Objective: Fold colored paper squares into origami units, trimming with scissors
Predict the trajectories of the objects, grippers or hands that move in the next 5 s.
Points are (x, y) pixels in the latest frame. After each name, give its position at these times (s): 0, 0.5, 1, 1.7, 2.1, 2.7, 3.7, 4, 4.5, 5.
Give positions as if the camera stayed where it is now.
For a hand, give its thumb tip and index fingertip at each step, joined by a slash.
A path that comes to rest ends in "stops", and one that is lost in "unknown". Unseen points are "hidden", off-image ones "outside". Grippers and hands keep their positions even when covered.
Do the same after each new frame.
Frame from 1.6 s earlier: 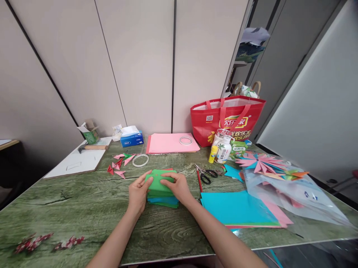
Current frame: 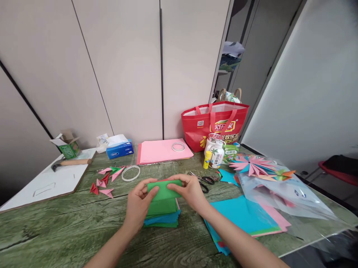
green paper square: (164, 190) (145, 187) (151, 184) (167, 175) (142, 180) (154, 186) (158, 194) stops
left hand: (159, 188)/(156, 181) (138, 186)/(137, 178) (145, 182)/(142, 177) (164, 181)/(164, 169) (138, 187)/(140, 175) (149, 195)/(149, 182) (153, 200)/(155, 188) stops
right hand: (168, 186)/(167, 182) (148, 182)/(147, 177) (154, 183)/(153, 175) (170, 174)/(169, 168) (145, 179)/(144, 171) (158, 192)/(162, 174) (163, 200)/(168, 182) (161, 201)/(165, 198) (160, 201)/(163, 197) (161, 201)/(162, 193)

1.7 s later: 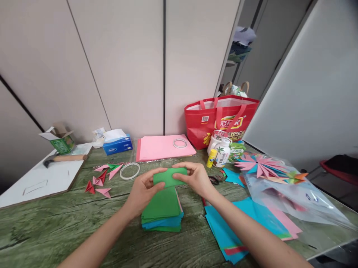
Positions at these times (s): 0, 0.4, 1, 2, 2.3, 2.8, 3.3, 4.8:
green paper square: (170, 177) (142, 182) (156, 190) (160, 199) (159, 197) stops
left hand: (167, 185)/(167, 170) (138, 191)/(139, 177) (150, 201)/(150, 185) (155, 206)/(156, 191) stops
right hand: (173, 176)/(172, 169) (145, 182)/(145, 172) (160, 198)/(165, 176) (166, 207)/(172, 185) (163, 206)/(167, 203) (162, 207)/(165, 201) (164, 207)/(164, 197) (164, 204)/(164, 196)

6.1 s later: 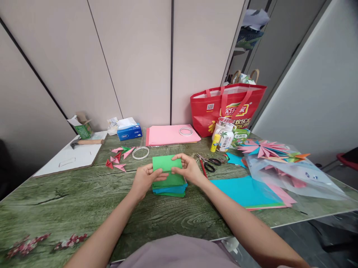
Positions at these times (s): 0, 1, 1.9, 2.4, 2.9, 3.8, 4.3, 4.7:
green paper square: (167, 163) (163, 162) (156, 161) (160, 163) (164, 167) stops
left hand: (164, 169)/(165, 166) (160, 166)/(157, 165) (158, 165)/(151, 151) (159, 165)/(156, 154) (160, 169)/(159, 159) (164, 173)/(163, 161) (161, 168)/(162, 164) (161, 169)/(162, 166)
right hand: (172, 170)/(173, 160) (184, 151)/(177, 153) (160, 175)/(158, 158) (170, 164)/(166, 158) (171, 162)/(172, 165) (171, 162)/(172, 157) (167, 168)/(167, 161) (167, 168)/(167, 162)

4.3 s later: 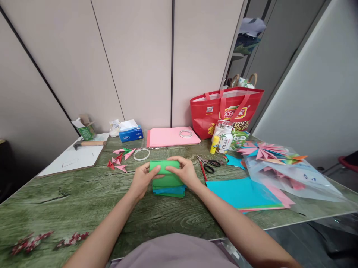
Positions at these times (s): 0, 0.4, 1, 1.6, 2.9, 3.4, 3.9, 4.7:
left hand: (162, 168)/(163, 165) (161, 169)/(162, 167) (161, 169)/(162, 167) (162, 169)/(163, 168) (160, 168)/(162, 166) (161, 168)/(163, 166) (161, 168)/(163, 167) (167, 176)/(164, 171)

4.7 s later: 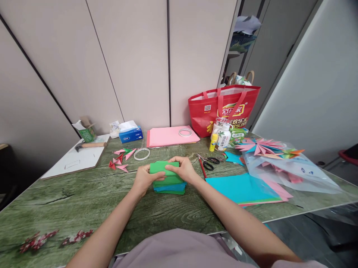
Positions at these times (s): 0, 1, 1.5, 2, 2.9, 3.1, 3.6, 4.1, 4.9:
green paper square: (164, 168) (166, 168) (163, 165) (164, 166) (162, 162) (163, 161) (166, 165) (165, 168) (164, 171)
left hand: (167, 174)/(163, 169) (166, 175)/(167, 170) (165, 172)/(164, 169) (165, 173)/(164, 171) (162, 170)/(162, 167) (165, 170)/(166, 167) (154, 174)/(165, 163) (164, 169)/(162, 171) (160, 167)/(158, 163)
right hand: (166, 167)/(167, 165) (167, 166)/(168, 163) (166, 174)/(167, 155) (167, 176)/(168, 168) (171, 169)/(174, 163) (171, 165)/(174, 159) (170, 163)/(172, 163) (167, 167)/(170, 164) (165, 169)/(169, 173)

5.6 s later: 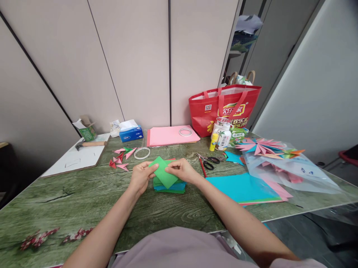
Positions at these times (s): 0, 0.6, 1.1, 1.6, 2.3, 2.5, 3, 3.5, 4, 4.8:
green paper square: (163, 172) (165, 174) (167, 167) (171, 182) (168, 196) (168, 198) (165, 200) (159, 160) (160, 160) (150, 156)
left hand: (160, 166)/(158, 165) (161, 167)/(159, 166) (166, 172)/(168, 176) (170, 182)/(162, 190) (168, 192)/(154, 193) (169, 192)/(153, 192) (167, 196)/(151, 195) (158, 164)/(158, 171) (160, 166)/(157, 176) (152, 161)/(151, 168)
right hand: (166, 170)/(171, 177) (164, 174)/(171, 175) (167, 167)/(171, 169) (165, 177)/(164, 161) (169, 182)/(164, 180) (171, 179)/(165, 176) (177, 169)/(179, 163) (162, 171)/(165, 161) (159, 171)/(165, 163) (165, 168)/(167, 161)

